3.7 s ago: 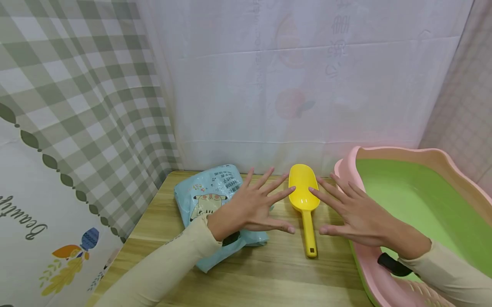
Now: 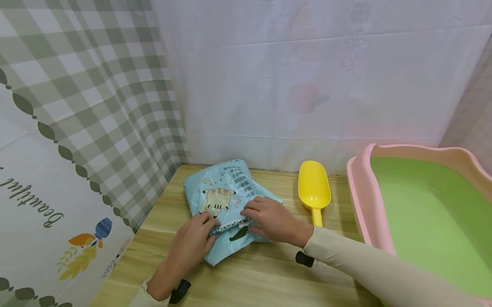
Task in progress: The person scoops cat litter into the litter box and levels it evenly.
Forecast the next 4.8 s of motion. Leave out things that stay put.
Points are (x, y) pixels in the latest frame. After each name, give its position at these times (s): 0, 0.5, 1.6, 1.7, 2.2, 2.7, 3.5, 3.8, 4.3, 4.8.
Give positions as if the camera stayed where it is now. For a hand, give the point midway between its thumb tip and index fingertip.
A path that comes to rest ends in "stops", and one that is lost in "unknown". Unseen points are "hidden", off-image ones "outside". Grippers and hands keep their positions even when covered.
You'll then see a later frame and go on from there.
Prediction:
white sealing clip: (244, 224) (243, 223) (242, 223) (242, 223) (242, 223) (242, 222) (242, 223) (243, 222) (249, 221) (257, 220)
right hand: (241, 224) (241, 223) (241, 223) (241, 223) (242, 223) (245, 221) (248, 221) (250, 222) (257, 221) (265, 221)

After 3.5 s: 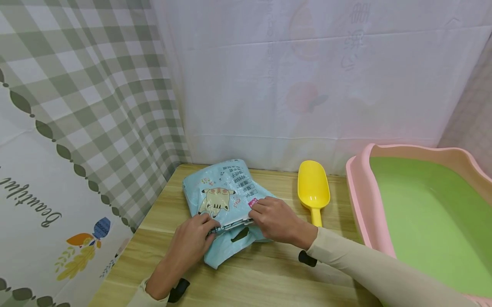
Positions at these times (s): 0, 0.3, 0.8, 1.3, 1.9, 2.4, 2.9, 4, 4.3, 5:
white sealing clip: (241, 223) (243, 222) (248, 220) (257, 220) (270, 221) (278, 224) (285, 227) (284, 243) stops
right hand: (248, 221) (249, 221) (256, 220) (264, 221) (277, 224) (285, 229) (292, 229) (289, 238) (289, 241) (291, 243)

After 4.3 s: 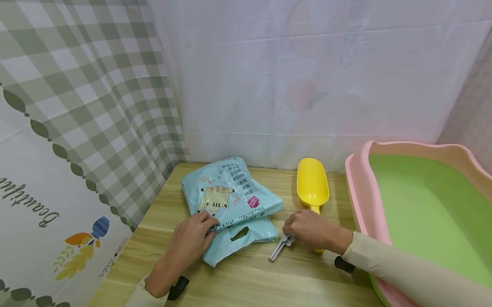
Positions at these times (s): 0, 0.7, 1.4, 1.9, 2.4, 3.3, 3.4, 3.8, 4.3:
left hand: (211, 232) (211, 232) (211, 232) (211, 232) (211, 232) (213, 233) (214, 232) (224, 230) (230, 231)
right hand: (289, 239) (291, 241) (287, 232) (270, 212) (267, 207) (263, 208) stops

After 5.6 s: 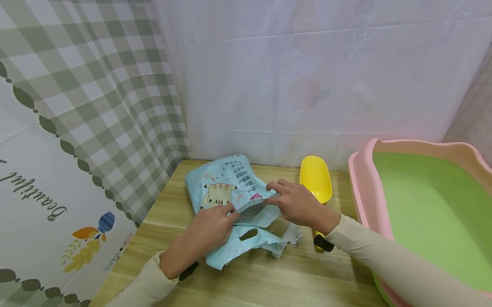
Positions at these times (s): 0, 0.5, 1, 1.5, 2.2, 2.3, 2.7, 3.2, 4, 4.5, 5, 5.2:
yellow plastic scoop: (317, 195) (317, 195) (317, 195) (317, 195) (317, 196) (314, 196) (311, 192) (304, 187) (318, 208) (308, 231) (293, 223) (291, 223)
left hand: (231, 222) (237, 215) (239, 210) (240, 207) (239, 209) (240, 209) (243, 207) (243, 209) (244, 207) (243, 209) stops
right hand: (270, 203) (270, 202) (272, 207) (307, 204) (319, 215) (320, 214) (317, 204) (322, 200) (346, 223) (338, 245) (317, 236) (314, 235)

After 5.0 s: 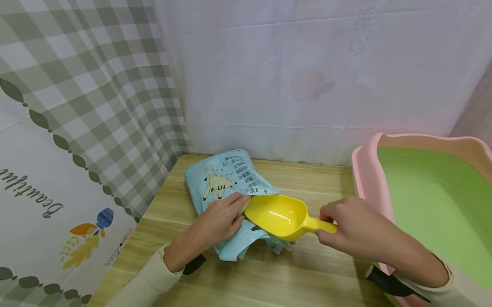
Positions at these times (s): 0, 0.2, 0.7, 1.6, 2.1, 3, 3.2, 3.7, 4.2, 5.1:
yellow plastic scoop: (295, 221) (293, 220) (291, 222) (282, 223) (277, 222) (270, 218) (269, 217) (267, 213) (267, 214) (276, 226)
right hand: (320, 234) (316, 233) (313, 234) (295, 235) (289, 237) (282, 233) (281, 232) (280, 228) (282, 231) (298, 250)

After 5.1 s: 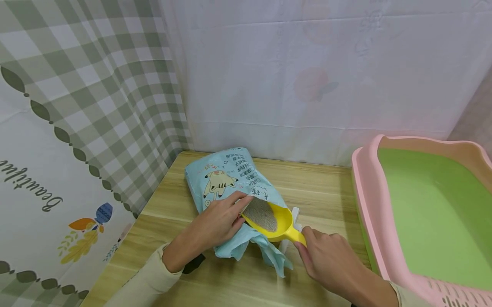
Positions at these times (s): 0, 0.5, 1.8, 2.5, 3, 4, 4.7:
yellow plastic scoop: (278, 225) (287, 233) (296, 241) (302, 249) (315, 255) (358, 227) (401, 205)
right hand: (300, 249) (313, 260) (321, 271) (333, 281) (347, 287) (390, 263) (435, 234)

